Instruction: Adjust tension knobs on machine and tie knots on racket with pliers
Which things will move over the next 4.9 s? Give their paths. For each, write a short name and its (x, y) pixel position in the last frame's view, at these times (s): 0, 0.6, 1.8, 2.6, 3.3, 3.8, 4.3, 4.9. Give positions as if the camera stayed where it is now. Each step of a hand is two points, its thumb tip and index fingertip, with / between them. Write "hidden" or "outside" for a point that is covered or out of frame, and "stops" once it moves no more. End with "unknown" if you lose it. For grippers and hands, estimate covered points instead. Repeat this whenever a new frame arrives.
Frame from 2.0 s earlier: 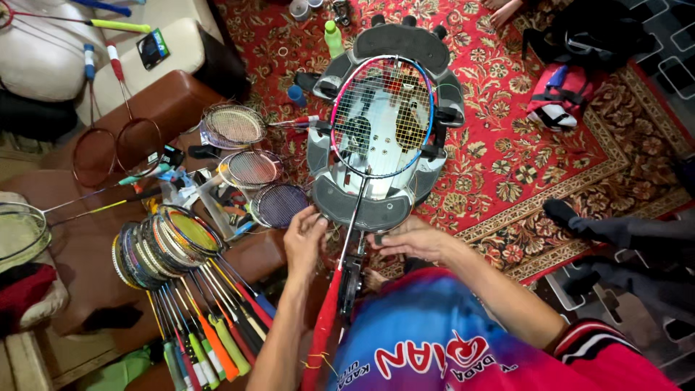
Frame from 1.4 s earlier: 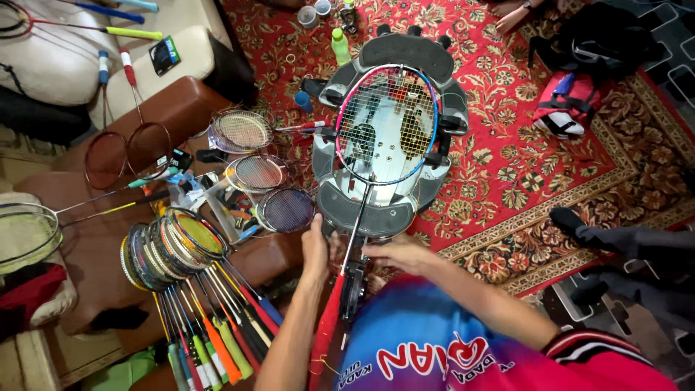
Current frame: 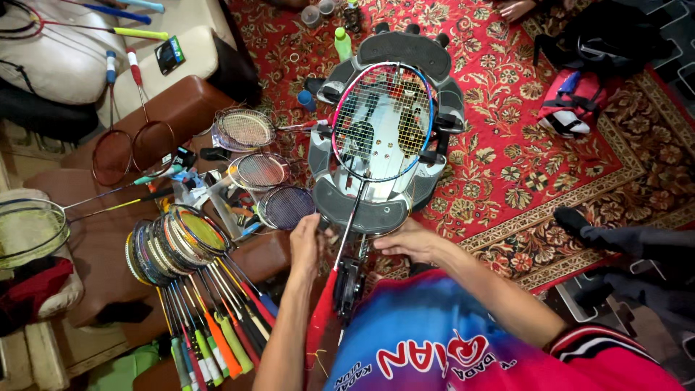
left hand: (314, 215)/(323, 219) (318, 220)/(329, 229) (309, 216)/(328, 237) (317, 218)/(331, 235) (372, 246)/(340, 235) (356, 243)/(344, 240) (351, 244)/(331, 231) (369, 231)/(332, 221)
right hand: (376, 245)/(375, 233) (380, 255)/(380, 240) (369, 246)/(362, 242) (373, 248)/(390, 239) (413, 6)/(423, 17) (416, 33)/(406, 29) (412, 32)/(404, 27) (421, 22)/(408, 9)

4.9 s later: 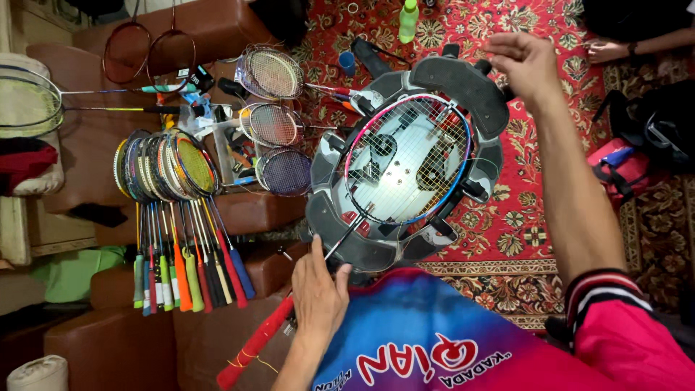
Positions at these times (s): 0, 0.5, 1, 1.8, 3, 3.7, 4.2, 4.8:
pink and blue badminton racket with red grip: (392, 181) (390, 180) (394, 178) (427, 262) hidden hidden outside outside
red-handled cutting pliers: hidden hidden hidden hidden hidden hidden (194, 217) (226, 363)
left hand: (347, 266)/(316, 238) (342, 259)/(302, 229) (335, 265)/(310, 234) (310, 357)/(311, 354) (245, 186)/(237, 182) (225, 177)/(223, 181) (170, 211)/(180, 209) (216, 354)/(219, 367)
right hand: (497, 61)/(490, 40) (446, 97)/(444, 98) (446, 99)/(443, 96) (466, 267)/(476, 246) unknown

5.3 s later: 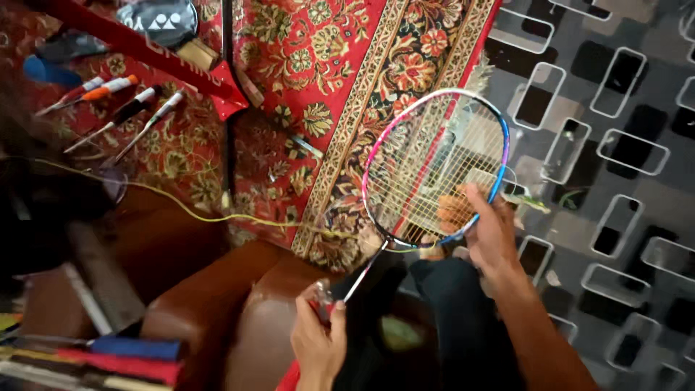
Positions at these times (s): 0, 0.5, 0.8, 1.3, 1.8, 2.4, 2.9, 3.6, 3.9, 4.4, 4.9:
pink and blue badminton racket with red grip: (420, 193) (421, 242) (402, 267) (400, 274) (401, 277) (402, 279) (399, 276) (398, 276) (401, 277) (400, 282) (408, 303)
red-handled cutting pliers: (321, 302) (345, 294) (329, 299) (351, 310) (425, 296) (426, 295) (428, 295) (438, 309) (399, 317) (349, 297) (375, 311)
left hand: (335, 303)/(320, 288) (355, 294)/(344, 296) (336, 297)/(328, 300) (369, 310)/(354, 297) (417, 304)/(414, 293) (424, 304)/(415, 291) (428, 300)/(416, 291) (438, 311)/(426, 304) (395, 314)/(395, 310) (347, 292)/(344, 291) (379, 302)/(372, 308)
right hand: (471, 190)/(461, 185) (454, 254)/(451, 250) (436, 282)/(473, 261) (448, 290)/(447, 286) (447, 286)/(445, 288) (447, 290)/(446, 289) (446, 289)/(445, 289) (447, 286)/(448, 287) (453, 301)/(463, 304) (376, 260)/(374, 248) (375, 278)/(383, 279)

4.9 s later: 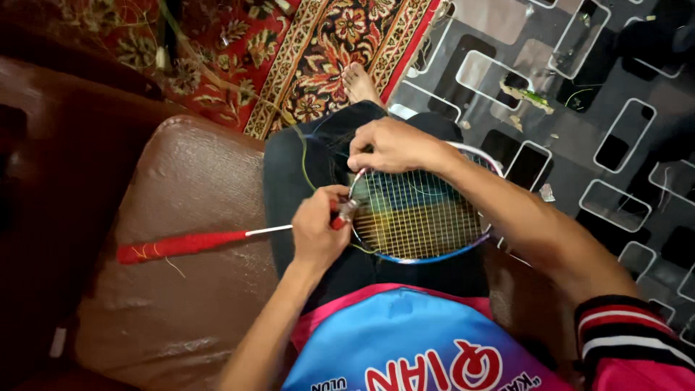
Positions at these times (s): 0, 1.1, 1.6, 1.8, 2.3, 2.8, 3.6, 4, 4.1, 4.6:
pink and blue badminton racket with red grip: (399, 209) (407, 243) (405, 238) (405, 238) (402, 232) (411, 169) (410, 158) stops
red-handled cutting pliers: (343, 214) (345, 222) (347, 216) (348, 214) (342, 212) (345, 184) (361, 213) (365, 211) (366, 212) (364, 231)
left hand: (351, 203)/(338, 208) (340, 234)/(332, 224) (344, 227)/(335, 218) (344, 224)/(336, 215) (342, 224)/(330, 219) (342, 194)/(334, 186) (347, 218)/(342, 205) (355, 213)/(348, 201) (355, 212)/(347, 203) (360, 234)/(347, 227)
right hand: (350, 163)/(363, 168) (362, 182)/(363, 191) (361, 174)/(362, 183) (361, 173)/(362, 182) (365, 144)/(363, 151) (391, 203)/(392, 189) (385, 199)/(390, 200) stops

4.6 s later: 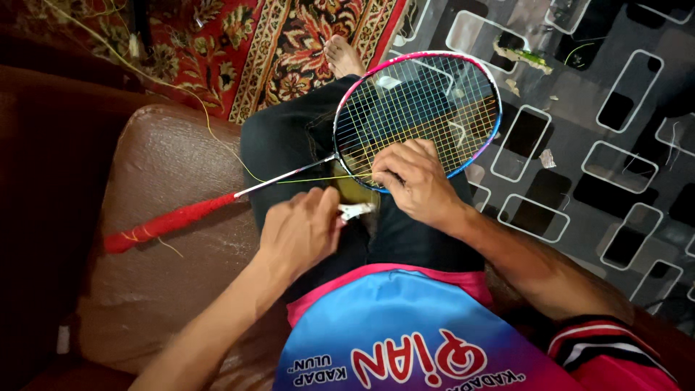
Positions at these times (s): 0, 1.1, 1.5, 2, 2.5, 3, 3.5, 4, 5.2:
pink and blue badminton racket with red grip: (394, 130) (396, 134) (400, 130) (427, 155) (437, 155) (441, 156) (445, 155) (447, 154) (386, 133)
red-handled cutting pliers: (347, 213) (71, 368) (290, 223) (327, 150) (363, 169) (373, 153) (374, 153) (352, 138) (357, 149)
long yellow string offcut: (185, 92) (100, 317) (178, 274) stops
orange string offcut: hidden hidden (368, 203) (352, 168) (302, 159) (300, 145) (297, 141) (302, 136) hidden
left hand: (343, 217)/(329, 210) (96, 339)/(93, 381) (301, 210)/(286, 211) (347, 148)/(321, 152) (356, 185)/(342, 168) (367, 174)/(351, 152) (368, 175)/(351, 155) (346, 156)/(331, 147) (367, 148)/(362, 131)
right hand: (370, 177)/(375, 178) (384, 214)/(372, 173) (378, 181)/(368, 165) (402, 132)/(419, 128) (402, 103)/(417, 126) (405, 99)/(413, 124) (403, 96)/(412, 124) (402, 73)/(395, 99) (484, 161)/(473, 155)

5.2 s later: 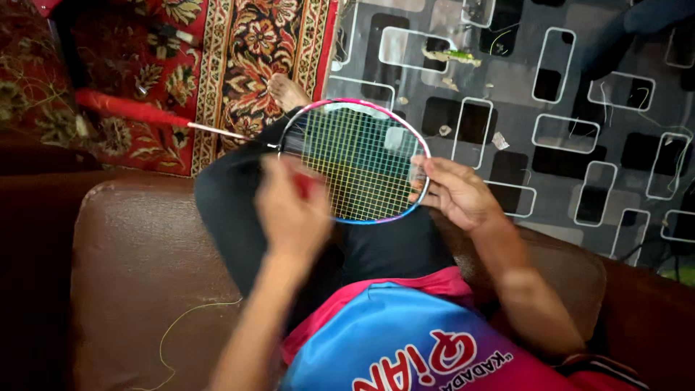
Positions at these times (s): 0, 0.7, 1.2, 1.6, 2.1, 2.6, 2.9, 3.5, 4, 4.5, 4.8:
red-handled cutting pliers: (303, 182) (392, 225) (397, 224) (397, 225) (397, 226) (409, 219) (392, 208) (398, 213) (394, 213) (421, 207) (429, 206)
left hand: (313, 179)/(303, 166) (390, 242)/(375, 228) (393, 242)/(378, 227) (394, 242)/(380, 227) (395, 236)/(380, 234) (405, 226)/(402, 188) (393, 219)/(377, 212) (396, 225)/(383, 216) (395, 224)/(381, 210) (428, 207)/(418, 186) (433, 195)/(425, 187)
right hand: (428, 164)/(418, 160) (414, 209)/(416, 183) (414, 209)/(417, 181) (414, 210)/(417, 182) (413, 209)/(416, 184) (415, 206)/(420, 187) (412, 206)/(416, 185) (423, 182)/(424, 182) (426, 199)/(423, 185) (427, 194)/(426, 183) (424, 201)/(425, 183)

